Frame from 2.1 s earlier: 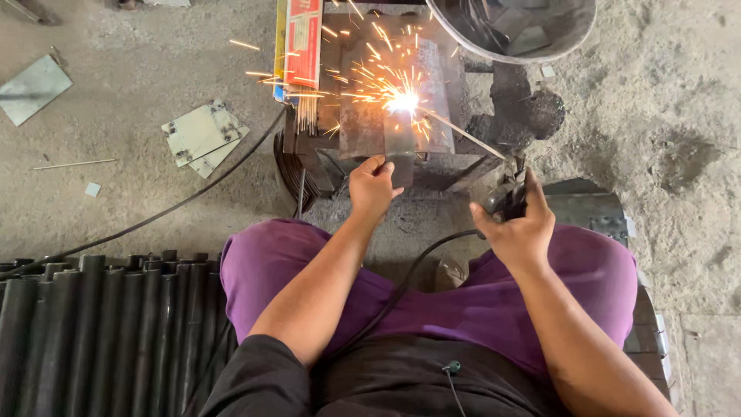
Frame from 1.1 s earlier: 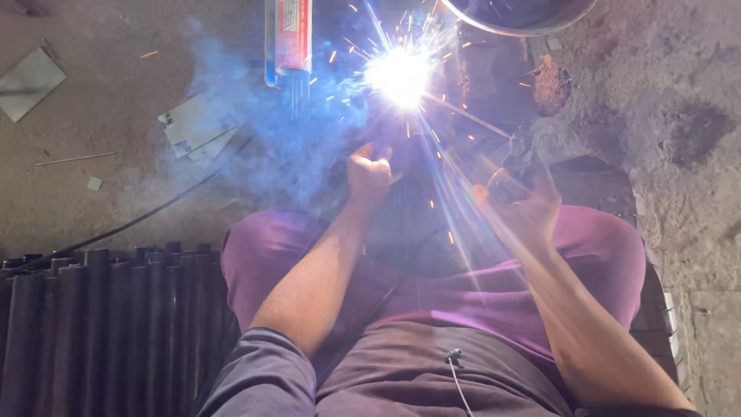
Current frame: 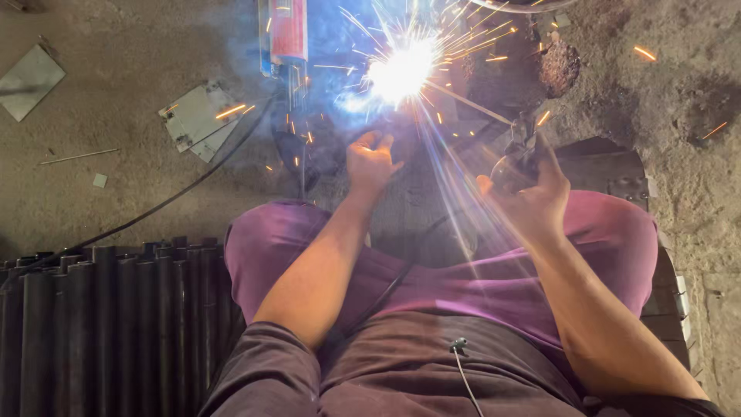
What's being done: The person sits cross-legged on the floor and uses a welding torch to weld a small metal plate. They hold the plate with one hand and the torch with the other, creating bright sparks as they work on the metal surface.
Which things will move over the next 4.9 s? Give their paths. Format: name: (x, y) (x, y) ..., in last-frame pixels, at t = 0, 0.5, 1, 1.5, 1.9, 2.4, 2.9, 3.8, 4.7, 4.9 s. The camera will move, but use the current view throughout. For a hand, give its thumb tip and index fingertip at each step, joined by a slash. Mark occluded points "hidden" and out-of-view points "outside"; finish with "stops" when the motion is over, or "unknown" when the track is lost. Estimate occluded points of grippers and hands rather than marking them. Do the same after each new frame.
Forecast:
black welding electrode holder with rod: (514, 166) (515, 165) (567, 151) (505, 170) (401, 232) (374, 236) (365, 232) (358, 228) (356, 224) (355, 222)
metal plate with narrow flat handle strip: (397, 72) (398, 74) (399, 74) (403, 73) (407, 67) (408, 67) (413, 66) (406, 67) (409, 68) (412, 64)
left hand: (390, 138)/(384, 132) (394, 136)/(396, 133) (395, 138)/(395, 136) (406, 139)/(398, 141) (423, 151)/(406, 161) (428, 149)/(409, 164) (432, 151)/(417, 167) (431, 141)/(416, 130) (423, 142)/(419, 124) (430, 148)/(423, 129)
right hand: (484, 176)/(517, 129) (486, 177)/(520, 131) (544, 151)/(577, 127) (478, 191)/(504, 151) (404, 250)/(407, 218) (380, 255)/(374, 225) (373, 249)/(365, 223) (373, 247)/(361, 218) (372, 246)/(358, 216) (368, 244)/(360, 206)

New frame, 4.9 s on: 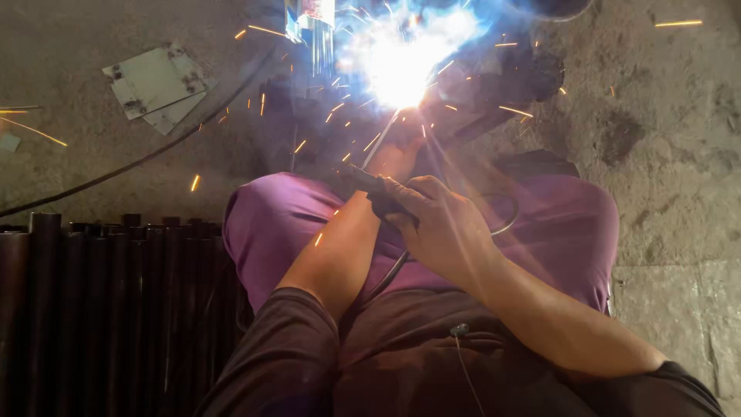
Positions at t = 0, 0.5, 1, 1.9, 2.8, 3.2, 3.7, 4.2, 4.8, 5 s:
black welding electrode holder with rod: (380, 196) (373, 204) (379, 202) (384, 201) (462, 160) (559, 167) (530, 175) (518, 169) stops
metal plate with narrow flat handle strip: (411, 54) (410, 57) (408, 62) (408, 66) (402, 63) (400, 62) (385, 70) stops
left hand: (421, 138)/(412, 120) (417, 135)/(402, 166) (415, 136)/(402, 165) (411, 139)/(395, 168) (404, 141)/(388, 164) (409, 151)/(383, 160) (394, 149)/(365, 153) stops
right hand: (392, 218)/(386, 179) (385, 225)/(380, 196) (394, 223)/(386, 190) (394, 216)/(385, 188) (457, 174)/(472, 151) (553, 162)/(573, 139) (510, 192)/(536, 158) (498, 190)/(519, 155) stops

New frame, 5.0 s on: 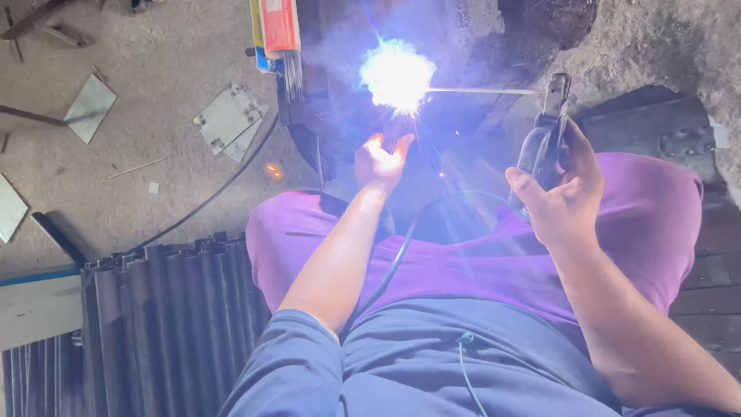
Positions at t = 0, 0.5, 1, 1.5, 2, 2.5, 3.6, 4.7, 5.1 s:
black welding electrode holder with rod: (544, 141) (540, 142) (543, 142) (534, 141) (532, 143) (531, 141) (528, 144) (348, 185) (356, 175)
metal plate with narrow flat handle strip: (386, 54) (383, 57) (383, 58) (385, 58) (385, 62) (388, 60) (392, 62) (408, 61) (411, 47)
left hand: (412, 136)/(388, 149) (411, 139)/(391, 146) (410, 139)/(389, 147) (410, 140)/(383, 150) (410, 143)/(385, 148) (412, 141)/(386, 141) (420, 152)/(399, 148) (451, 170)/(448, 138) (460, 187)/(462, 168)
right hand: (514, 172)/(551, 118) (510, 173)/(545, 122) (514, 178)/(533, 133) (498, 167)/(545, 111) (502, 171)/(538, 118) (500, 174)/(532, 119) (511, 169)/(549, 116) (358, 200)/(349, 178) (370, 190)/(361, 164)

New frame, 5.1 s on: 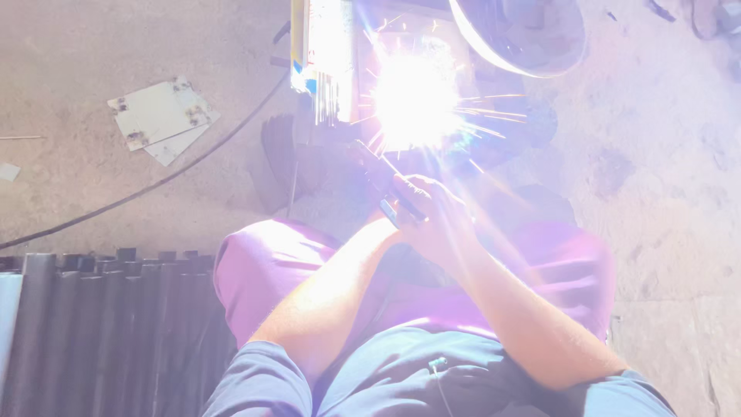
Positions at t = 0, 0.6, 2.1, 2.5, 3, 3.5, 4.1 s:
left hand: (428, 220)/(426, 205) (432, 210)/(431, 194) (433, 214)/(435, 194) (432, 216)/(434, 195) (438, 201)/(436, 174) stops

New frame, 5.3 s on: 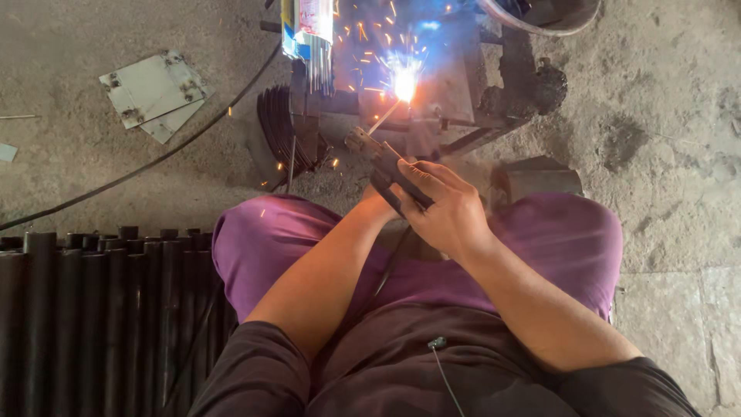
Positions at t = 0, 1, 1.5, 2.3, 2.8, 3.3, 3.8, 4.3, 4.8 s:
black welding electrode holder with rod: (390, 171) (392, 163) (550, 144) (496, 142) (499, 143) (505, 144) (497, 141) stops
metal plate with narrow flat handle strip: (416, 71) (410, 69) (406, 65) (387, 59) (383, 59) (377, 57) stops
left hand: (440, 179)/(428, 136) (426, 195)/(414, 150) (407, 193)/(390, 156) (390, 182)/(371, 152) (386, 183)/(368, 151) (383, 182)/(365, 152) (379, 181)/(358, 148) (370, 180)/(354, 155) (378, 177)/(355, 147)
right hand: (399, 191)/(401, 161) (403, 189)/(404, 155) (542, 149)/(561, 118) (468, 165)/(512, 125) (472, 167)/(510, 124) (473, 171)/(509, 124) (466, 167)/(509, 123) stops

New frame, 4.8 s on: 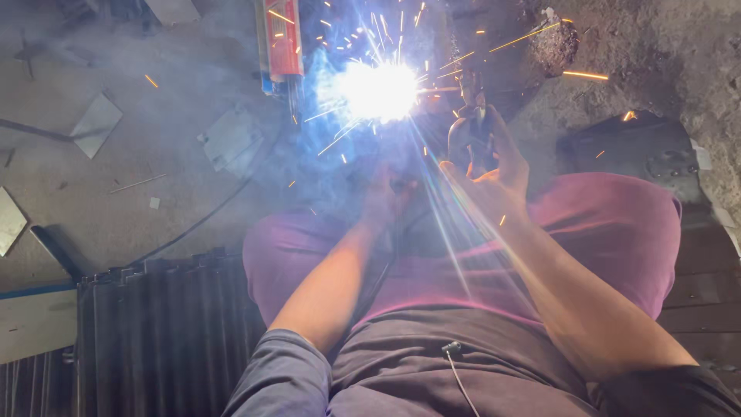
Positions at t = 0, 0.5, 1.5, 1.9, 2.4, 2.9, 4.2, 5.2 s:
black welding electrode holder with rod: (472, 130) (470, 129) (560, 107) (554, 111) (524, 108) (477, 95) (446, 82) (436, 77)
metal plate with narrow flat handle strip: (382, 73) (383, 74) (380, 71) (371, 66) (384, 74) (396, 77) (385, 80) (382, 75)
left hand: (414, 183)/(391, 160) (411, 184)/(397, 166) (389, 155)/(407, 150) (373, 150)/(408, 142) (350, 156)/(379, 168) (326, 119)/(342, 143) (313, 151)/(322, 138) (317, 142)/(320, 134)
right hand: (443, 163)/(480, 107) (441, 164)/(476, 104) (588, 87)/(558, 89) (589, 97)/(550, 96) (536, 102)/(514, 113) (454, 127)/(478, 72) (424, 119)/(450, 59) (422, 120)/(425, 71)

